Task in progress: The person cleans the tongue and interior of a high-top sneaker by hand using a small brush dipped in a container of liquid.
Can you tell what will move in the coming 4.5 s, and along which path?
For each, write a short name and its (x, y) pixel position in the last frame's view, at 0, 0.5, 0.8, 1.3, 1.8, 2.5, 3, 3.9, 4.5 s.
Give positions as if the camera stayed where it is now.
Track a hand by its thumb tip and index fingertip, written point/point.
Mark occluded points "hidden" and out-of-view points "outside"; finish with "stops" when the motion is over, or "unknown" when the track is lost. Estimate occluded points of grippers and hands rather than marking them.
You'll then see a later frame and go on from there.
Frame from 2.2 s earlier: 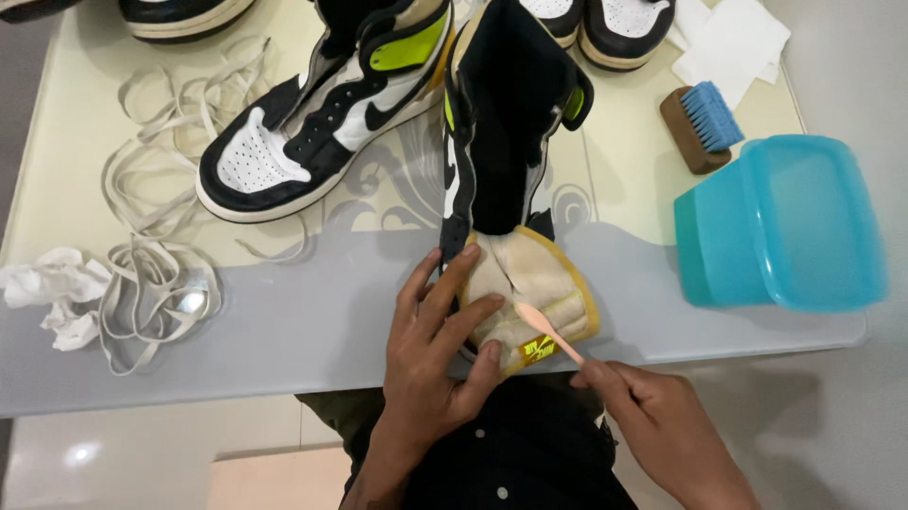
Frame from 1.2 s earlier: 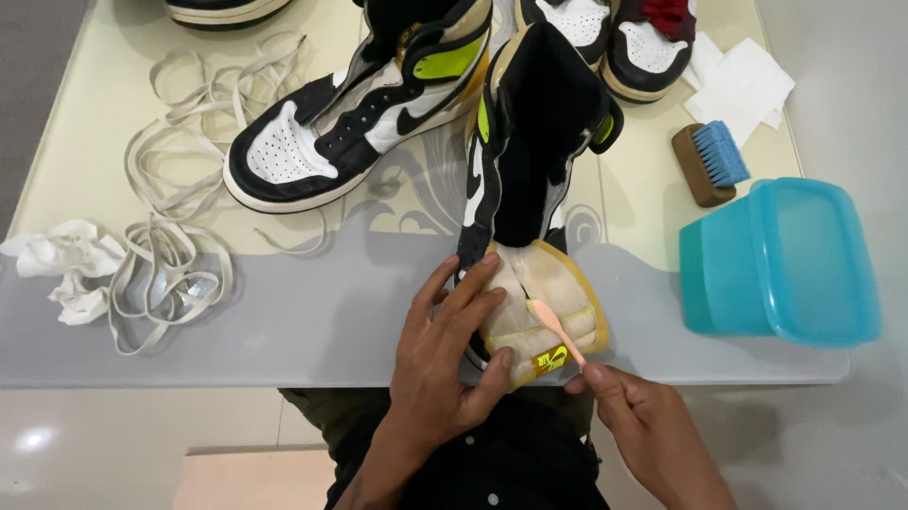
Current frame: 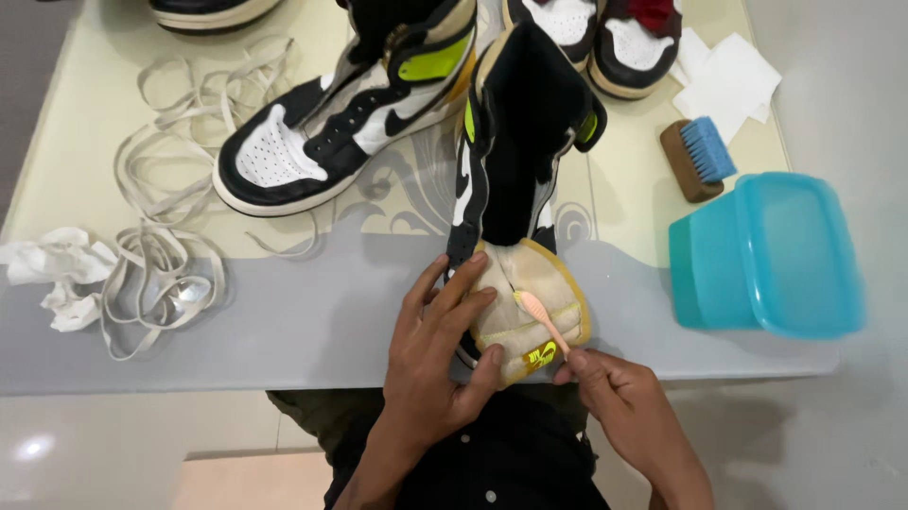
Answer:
peach toothbrush: (549, 327) (550, 319) (549, 316) (541, 320) (543, 334) (547, 329) (562, 313) (557, 298) (583, 292)
black and white high-top sneaker with folded-out tongue: (521, 205) (523, 213) (523, 211) (524, 204) (528, 181) (523, 189) (540, 186) (543, 148) (544, 147)
left hand: (498, 343)/(493, 297) (495, 348)/(496, 298) (497, 345)/(497, 297) (493, 325)/(497, 290) (497, 300)/(502, 269) (497, 308)/(486, 252) (529, 303)/(513, 253) (503, 246)/(507, 204) (499, 243)/(503, 200)
right hand: (574, 354)/(555, 388) (578, 342)/(559, 384) (577, 341)/(558, 381) (571, 344)/(554, 376) (567, 347)/(537, 359) (571, 345)/(579, 382) (593, 329)/(568, 353) (584, 311)/(594, 344) (604, 297)/(604, 325)

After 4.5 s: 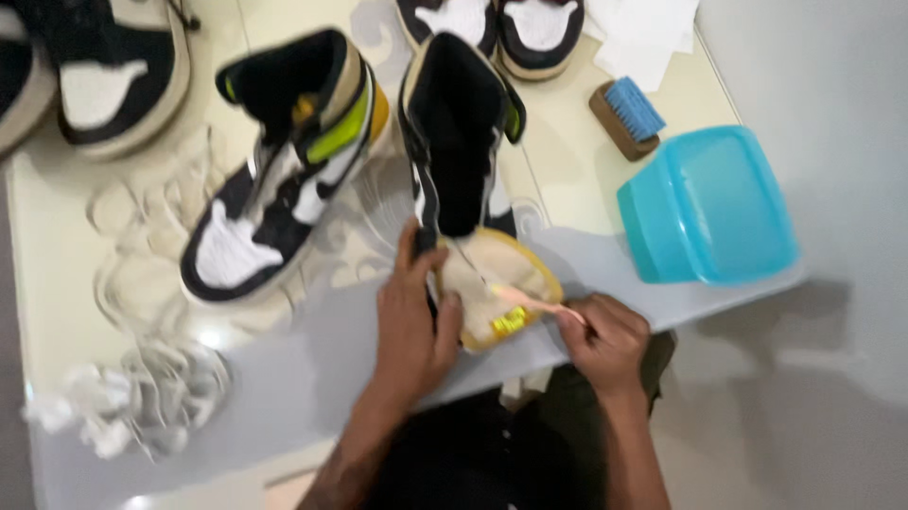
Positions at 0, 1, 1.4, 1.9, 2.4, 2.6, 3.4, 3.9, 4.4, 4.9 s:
peach toothbrush: (542, 305) (536, 276) (536, 268) (520, 267) (511, 261) (516, 265) (505, 260) (502, 263) (508, 260) (508, 268)
black and white high-top sneaker with folded-out tongue: (464, 198) (470, 190) (467, 185) (468, 201) (459, 205) (458, 202) (457, 196) (470, 197) (484, 194) (494, 200)
left hand: (451, 297)/(443, 257) (451, 267)/(443, 234) (442, 262)/(439, 234) (445, 278)/(439, 241) (432, 259)/(434, 241) (429, 252)/(436, 239) (423, 249)/(432, 237) (436, 246)/(440, 232) (453, 241)/(452, 233) (463, 239)/(459, 235)
right hand: (559, 308)/(570, 326) (559, 294)/(564, 311) (568, 285)/(589, 308) (551, 280)/(579, 312) (539, 266)/(572, 301) (548, 275)/(562, 310) (533, 275)/(533, 290) (537, 273)/(580, 314) (532, 279)/(553, 308) (537, 292)/(538, 320)

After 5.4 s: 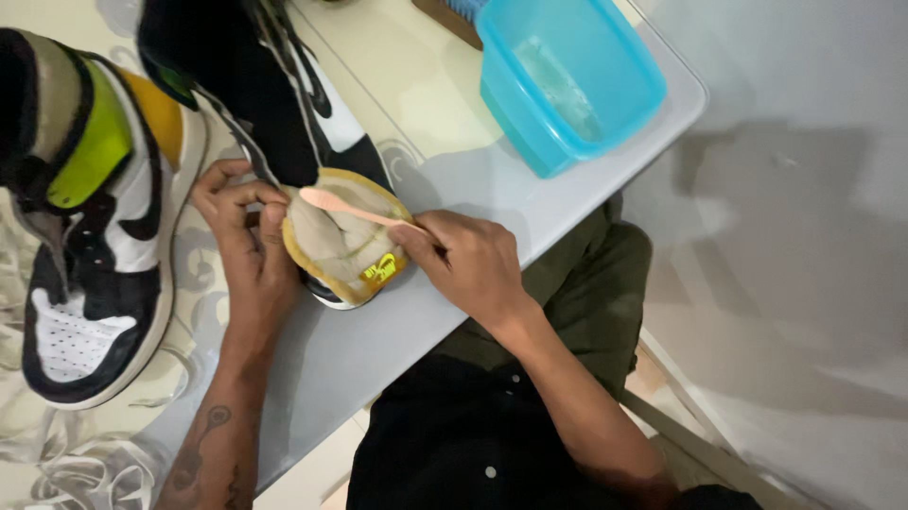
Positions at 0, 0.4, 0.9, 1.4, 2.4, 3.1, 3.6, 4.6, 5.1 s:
peach toothbrush: (363, 215) (372, 207) (400, 253) (374, 246) (414, 266) (416, 268) (408, 276) (379, 249) (395, 257)
black and white high-top sneaker with folded-out tongue: (287, 144) (281, 142) (248, 159) (258, 159) (262, 155) (265, 155) (261, 163) (270, 151) (279, 146)
left hand: (268, 205)/(273, 202) (266, 203)/(274, 203) (265, 254)/(257, 210) (270, 262)/(271, 229) (283, 269)/(279, 252) (269, 258)/(280, 250) (267, 263)/(276, 255) (266, 251)/(279, 234) (274, 245)/(288, 230)
right hand: (391, 233)/(420, 245) (392, 232)/(410, 243) (427, 280)/(454, 311) (404, 278)/(425, 299) (441, 299)/(464, 324) (444, 305)/(446, 308) (438, 310)/(451, 326) (409, 280)/(417, 287) (427, 287)/(452, 315)

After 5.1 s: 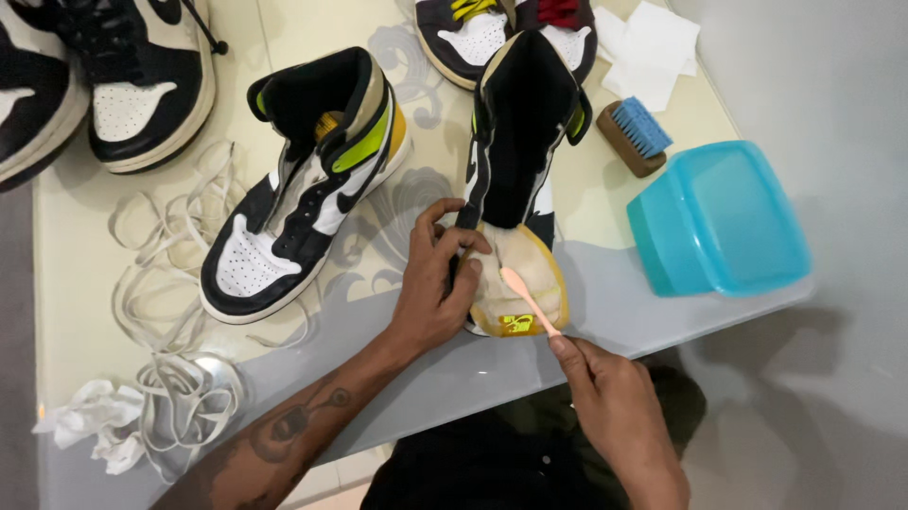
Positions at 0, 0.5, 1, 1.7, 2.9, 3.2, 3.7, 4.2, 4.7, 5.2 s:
peach toothbrush: (533, 307) (537, 314) (537, 312) (532, 296) (532, 288) (532, 282) (540, 291) (534, 276) (521, 345) (517, 334)
black and white high-top sneaker with folded-out tongue: (516, 191) (517, 190) (514, 191) (505, 180) (516, 179) (514, 180) (513, 193) (514, 194) (483, 283) (485, 282)
left hand: (471, 259)/(486, 252) (474, 257)/(486, 249) (473, 258)/(485, 250) (468, 254)/(477, 244) (471, 250)/(485, 241) (469, 249)/(485, 239) (476, 262)/(460, 241) (483, 277)/(463, 290) (445, 389)/(438, 411) (442, 376)/(437, 392)
right hand: (557, 343)/(561, 377) (558, 349)/(547, 356) (558, 349)/(545, 351) (553, 325)/(558, 367) (557, 316)/(577, 359) (556, 307)/(569, 342) (562, 321)/(550, 338) (554, 304)/(566, 338) (556, 373)/(554, 381) (553, 367)/(554, 372)

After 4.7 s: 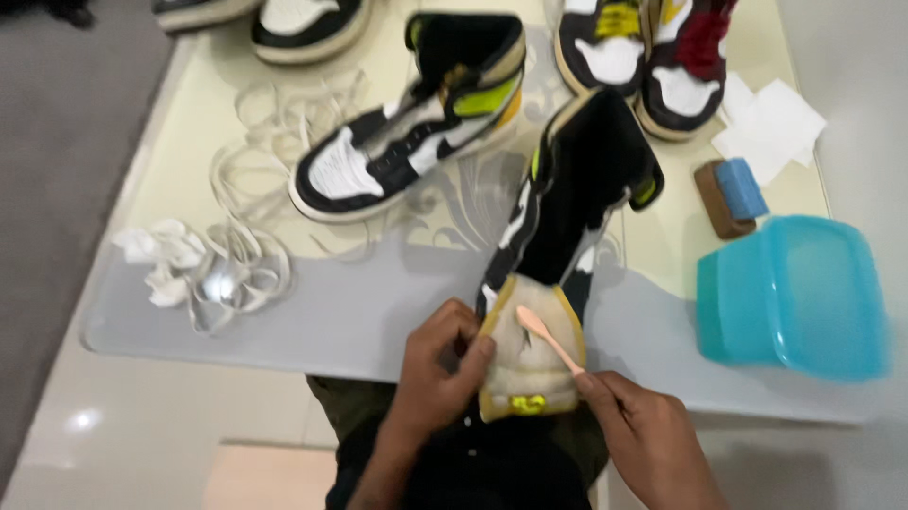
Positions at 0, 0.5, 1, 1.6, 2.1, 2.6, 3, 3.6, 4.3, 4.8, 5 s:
peach toothbrush: (556, 347) (554, 337) (564, 378) (556, 350) (556, 350) (555, 371) (588, 398) (570, 381) (541, 347) (524, 353) (580, 388)
black and white high-top sneaker with folded-out tongue: (560, 252) (561, 255) (564, 248) (560, 244) (563, 243) (555, 241) stops
left hand: (487, 335)/(469, 356) (486, 326)/(473, 342) (481, 313)/(476, 327) (479, 313)/(474, 328) (477, 309)/(474, 324) (475, 310)/(473, 323) (480, 311)/(476, 325) (477, 311)/(477, 320) (464, 347)/(472, 310) (446, 329)/(454, 310) (448, 331)/(457, 313)
right hand: (582, 384)/(575, 395) (580, 380)/(576, 389) (592, 418)/(585, 429) (591, 398)/(573, 384) (584, 390)/(573, 388) (583, 406)/(575, 405) (614, 424)/(596, 432) (592, 414)/(576, 415) (566, 371)/(554, 377) (549, 383)/(539, 379) (587, 410)/(576, 412)

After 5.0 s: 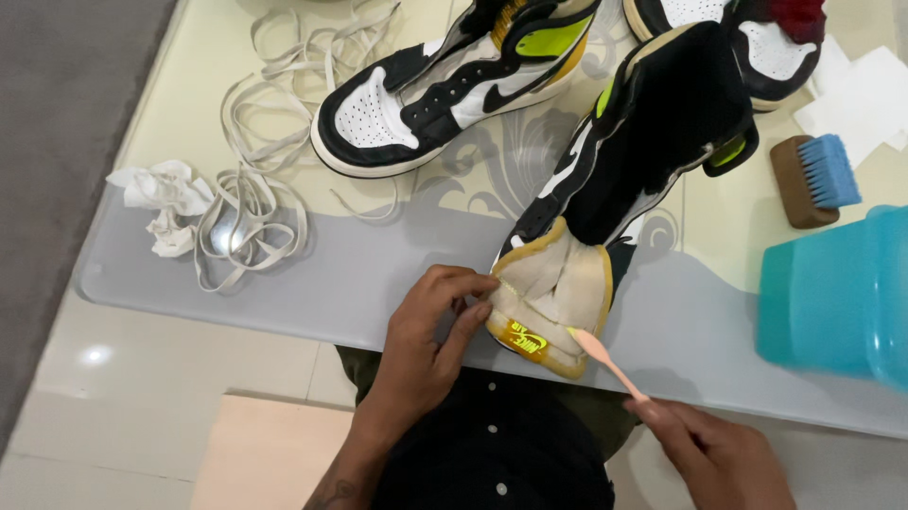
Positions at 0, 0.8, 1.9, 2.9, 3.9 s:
peach toothbrush: (617, 373) (551, 355) (573, 387) outside outside
black and white high-top sneaker with folded-out tongue: (609, 204) (604, 206) (610, 209) (627, 211) (627, 211)
left hand: (485, 305)/(496, 285) (469, 292)/(486, 275) (492, 308)/(494, 288) (889, 380)/outside (863, 378)/outside
right hand: (625, 397)/(609, 397) (579, 390)/(568, 382) (602, 408)/(608, 441) outside outside

